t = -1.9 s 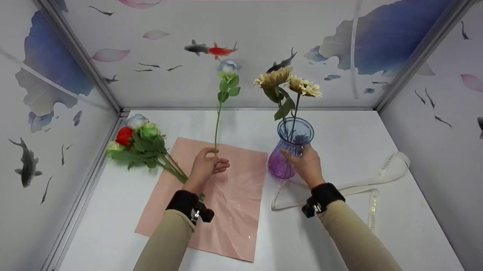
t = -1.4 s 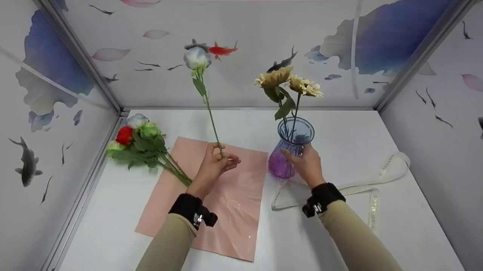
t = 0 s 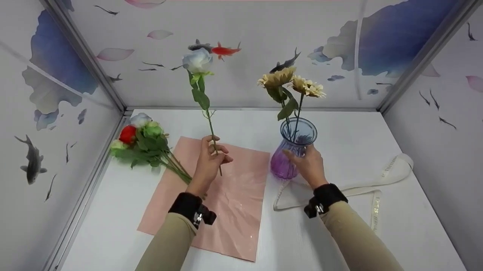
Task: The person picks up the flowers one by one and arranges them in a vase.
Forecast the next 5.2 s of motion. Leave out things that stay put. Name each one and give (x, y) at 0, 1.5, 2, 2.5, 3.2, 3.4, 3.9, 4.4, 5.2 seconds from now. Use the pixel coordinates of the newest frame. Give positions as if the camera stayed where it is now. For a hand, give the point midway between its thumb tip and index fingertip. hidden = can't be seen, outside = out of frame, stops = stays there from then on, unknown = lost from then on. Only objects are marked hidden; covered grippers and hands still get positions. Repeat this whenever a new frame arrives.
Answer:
pale blue rose: (205, 107) (203, 95) (212, 87) (223, 86) (237, 83) (243, 87) (250, 99) (250, 103) (252, 105)
left hand: (226, 146) (242, 127) (252, 114) (262, 108) (277, 110) (280, 112) (280, 123) (280, 118) (277, 115)

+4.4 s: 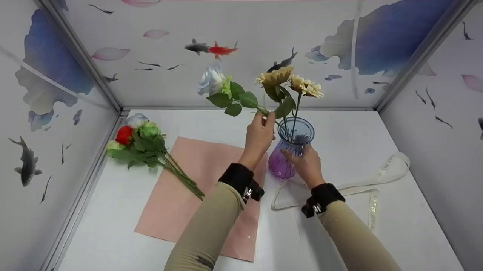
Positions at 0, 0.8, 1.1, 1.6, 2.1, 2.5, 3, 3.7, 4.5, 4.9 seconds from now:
pale blue rose: (247, 103) (249, 105) (248, 105) (261, 106) (269, 103) stops
left hand: (277, 118) (274, 115) (273, 115) (280, 119) (279, 126) (280, 128) (278, 130) (261, 131) (234, 137) (219, 143)

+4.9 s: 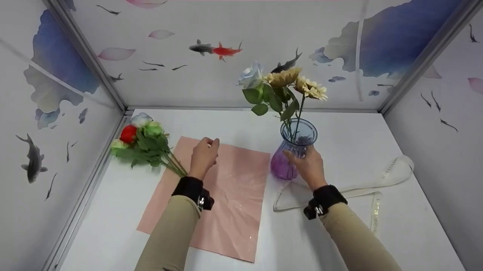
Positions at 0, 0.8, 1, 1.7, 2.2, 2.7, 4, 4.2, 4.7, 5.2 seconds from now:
pink wrapping paper: (214, 196) (214, 196) (214, 196) (214, 196) (214, 196) (213, 199) (216, 206) (215, 206) (215, 209) (214, 210)
left hand: (222, 143) (196, 153) (193, 156) (189, 162) (193, 169) (194, 172) (198, 177) (199, 176) (190, 170) (191, 171)

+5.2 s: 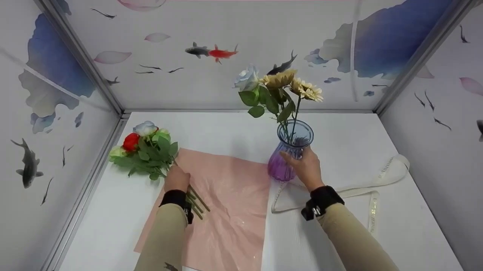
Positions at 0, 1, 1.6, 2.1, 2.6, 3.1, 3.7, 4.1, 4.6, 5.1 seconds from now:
light green rose: (174, 162) (188, 148) (193, 135) (200, 125) (199, 119) (202, 111) (218, 107) (232, 106) (250, 109) (259, 111)
left hand: (189, 174) (196, 160) (206, 144) (218, 136) (224, 127) (231, 118) (244, 114) (255, 116) (270, 121) (276, 124)

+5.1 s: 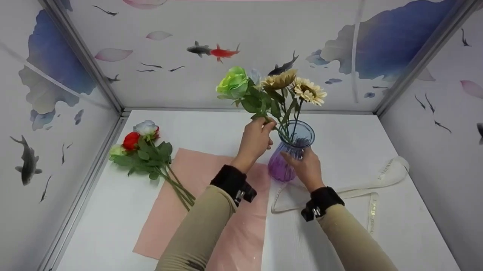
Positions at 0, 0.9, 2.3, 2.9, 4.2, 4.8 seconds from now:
light green rose: (260, 111) (267, 110) (274, 118) (279, 128) stops
left hand: (278, 125) (283, 125) (283, 130) (254, 137) (166, 169) (171, 178)

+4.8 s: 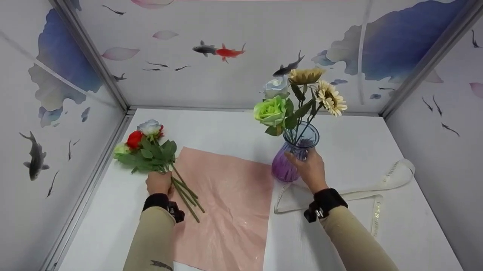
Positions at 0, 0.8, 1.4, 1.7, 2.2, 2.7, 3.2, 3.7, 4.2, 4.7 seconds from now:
pale blue rose: (165, 157) (164, 160) (165, 146) (167, 136) (174, 127) (180, 116) (192, 112) (200, 113) (218, 114) (241, 117)
left hand: (175, 176) (174, 176) (178, 159) (182, 152) (190, 138) (208, 130) (226, 124) (238, 123) (252, 123) (269, 126)

